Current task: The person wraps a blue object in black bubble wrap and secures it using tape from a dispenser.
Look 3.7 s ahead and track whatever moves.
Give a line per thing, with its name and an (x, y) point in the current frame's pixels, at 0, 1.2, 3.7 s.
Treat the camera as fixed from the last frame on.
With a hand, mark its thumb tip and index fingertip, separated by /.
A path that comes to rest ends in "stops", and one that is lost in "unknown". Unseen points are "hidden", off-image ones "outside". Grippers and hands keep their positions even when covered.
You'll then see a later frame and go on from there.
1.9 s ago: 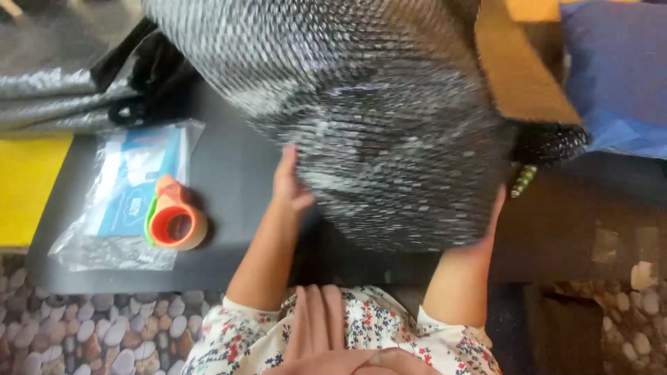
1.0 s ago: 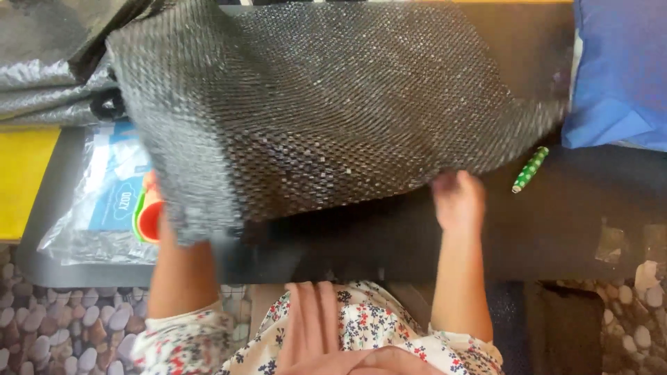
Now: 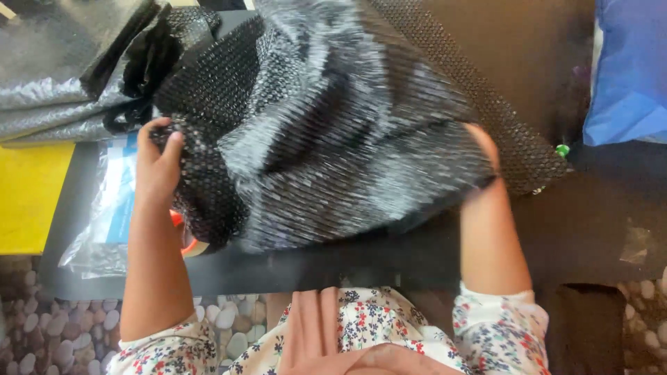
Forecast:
black bubble wrap sheet: (339, 130) (347, 125) (222, 161)
blue fabric bag: (631, 71) (631, 71) (489, 75)
left hand: (183, 136)/(171, 123) (169, 174)/(164, 144) (305, 143)/(295, 106)
right hand: (429, 128)/(430, 113) (544, 130)/(554, 138) unknown

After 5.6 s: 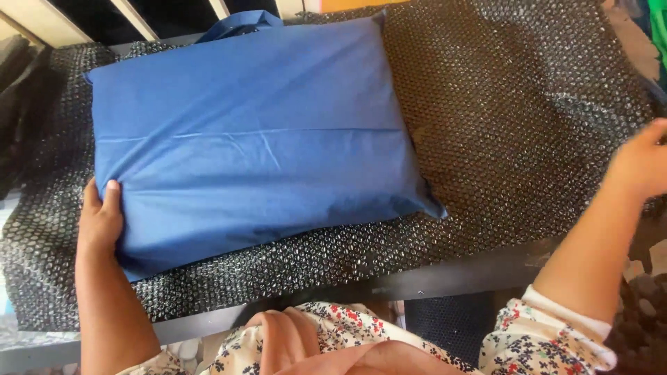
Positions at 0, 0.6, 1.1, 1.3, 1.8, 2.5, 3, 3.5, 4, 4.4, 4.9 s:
black bubble wrap sheet: (459, 156) (322, 261) (322, 261) (322, 261) (276, 266) (258, 272) (314, 258) (225, 231) (231, 228) (220, 181) (217, 196)
blue fabric bag: (255, 141) (269, 139) (278, 154) (282, 150) (288, 146) (291, 145) (303, 142) stops
left hand: (112, 183)/(96, 177) (120, 203)/(85, 171) (117, 222)/(106, 201) (37, 256)/outside (1, 287)/(1, 284) outside (228, 244)/(216, 221) (58, 104)/(61, 108) (104, 39)/(113, 51) (116, 4)/(150, 6) (184, 181)/(153, 133)
right hand: (647, 140)/(643, 161) (405, 160)/(414, 134) (315, 216)/(342, 161) (237, 272)/(214, 227) (247, 234)/(215, 217) (240, 240)/(217, 212) (175, 224)/(189, 189) (185, 202)/(189, 197) (179, 196)/(189, 196) (189, 197)/(171, 174) (200, 209)/(194, 206)

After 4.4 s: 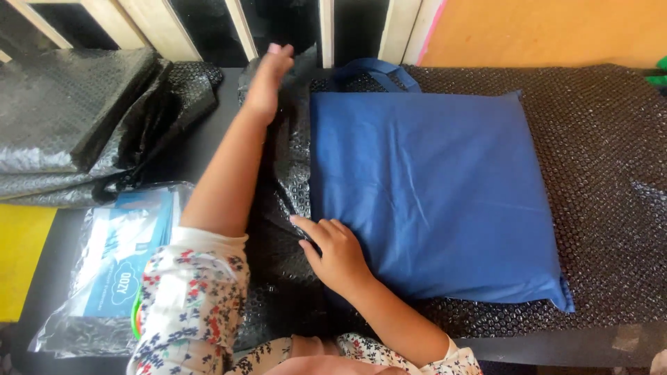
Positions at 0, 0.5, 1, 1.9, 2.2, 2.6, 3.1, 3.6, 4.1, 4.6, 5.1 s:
black bubble wrap sheet: (287, 208) (279, 222) (409, 304) (588, 207) (586, 206) (582, 205) (561, 213) (448, 211) (409, 220) stops
blue fabric bag: (417, 196) (417, 196) (412, 195) (398, 191) (398, 188) (392, 182) (352, 148) stops
left hand: (280, 52)/(291, 52) (290, 217)/(268, 166) (303, 253)/(296, 190) (339, 295)/(327, 212) (340, 296)/(334, 218) (340, 291)/(334, 218) (340, 291)/(332, 217) (334, 272)/(326, 217) (303, 295)/(328, 231) (332, 289)/(318, 264) (327, 291)/(314, 275)
right hand: (303, 239)/(297, 215) (315, 254)/(309, 249) (530, 262)/(549, 249) (517, 295)/(535, 233) (523, 272)/(532, 238) (539, 281)/(560, 218) outside (472, 264)/(482, 240) (312, 364)/(317, 350) (312, 348)/(318, 335) (300, 354)/(301, 329)

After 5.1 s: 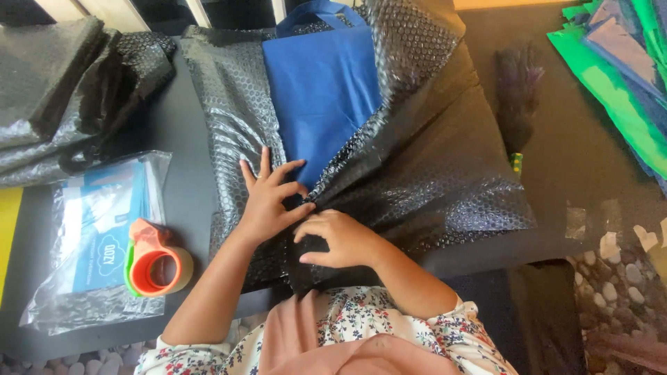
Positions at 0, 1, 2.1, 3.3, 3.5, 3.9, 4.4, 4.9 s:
black bubble wrap sheet: (380, 167) (360, 127) (362, 132) (353, 133) (360, 133) (364, 135) (366, 134) (369, 138)
left hand: (318, 211)/(304, 200) (271, 176)/(263, 192) (279, 179)/(275, 176) (253, 158)/(248, 134) (258, 166)/(262, 138) (248, 184)/(258, 157) (265, 157)/(239, 116) (265, 141)/(256, 107)
right hand: (302, 263)/(299, 244) (265, 25)/(274, 37) (269, 57)/(271, 60) (281, 197)/(277, 176) (282, 184)/(278, 180) (275, 186)/(270, 184) (270, 205)/(269, 191) (281, 235)/(266, 189)

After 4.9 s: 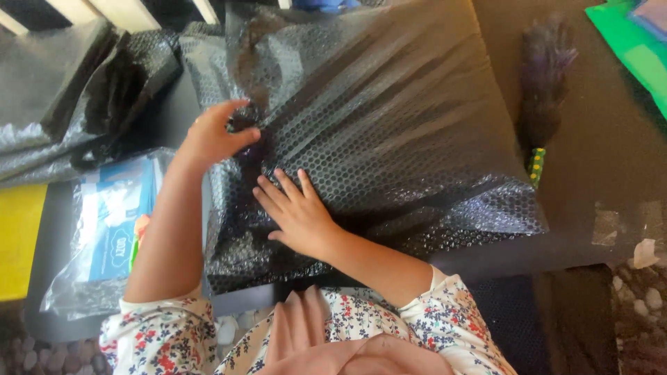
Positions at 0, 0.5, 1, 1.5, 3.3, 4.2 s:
black bubble wrap sheet: (365, 135) (363, 128) (359, 131) (346, 137) (334, 141) (355, 143)
piece of clear tape: hidden hidden hidden outside outside (238, 129)
left hand: (258, 140)/(249, 105) (231, 24)/(231, 14) (266, 88)/(267, 58) (277, 147)/(270, 111) (259, 158)/(255, 142) (273, 163)/(266, 144)
right hand: (273, 235)/(255, 189) (271, 240)/(255, 189) (268, 235)/(256, 186) (285, 239)/(278, 199) outside (250, 101)/(246, 110)

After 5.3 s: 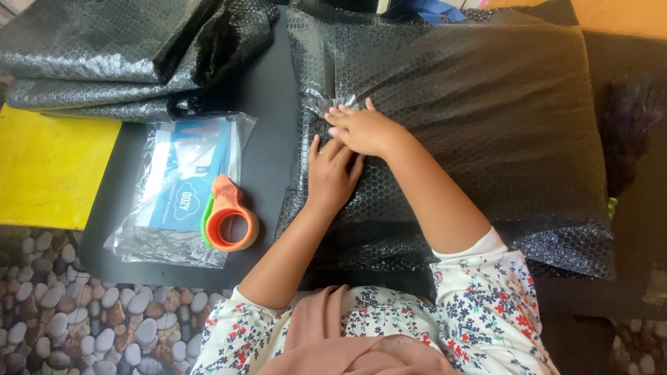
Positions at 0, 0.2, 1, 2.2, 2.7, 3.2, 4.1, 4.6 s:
black bubble wrap sheet: (443, 146) (447, 142) (447, 142) (446, 150) (453, 141) (465, 139) (446, 133) (474, 138)
piece of clear tape: (336, 106) (339, 104) (344, 97) (347, 100) (347, 100) (347, 100) (347, 100) hidden
left hand: (363, 154)/(360, 148) (355, 157)/(349, 158) (355, 153)/(346, 152) (435, 265)/(421, 222) (418, 240)/(422, 213) (437, 195)/(431, 193) (432, 222)/(437, 199) (455, 219)/(440, 198)
right hand: (338, 124)/(328, 110) (316, 146)/(325, 119) (317, 136)/(324, 101) (452, 261)/(449, 253) (466, 208)/(464, 203) (437, 240)/(440, 233) (618, 267)/(629, 242) outside

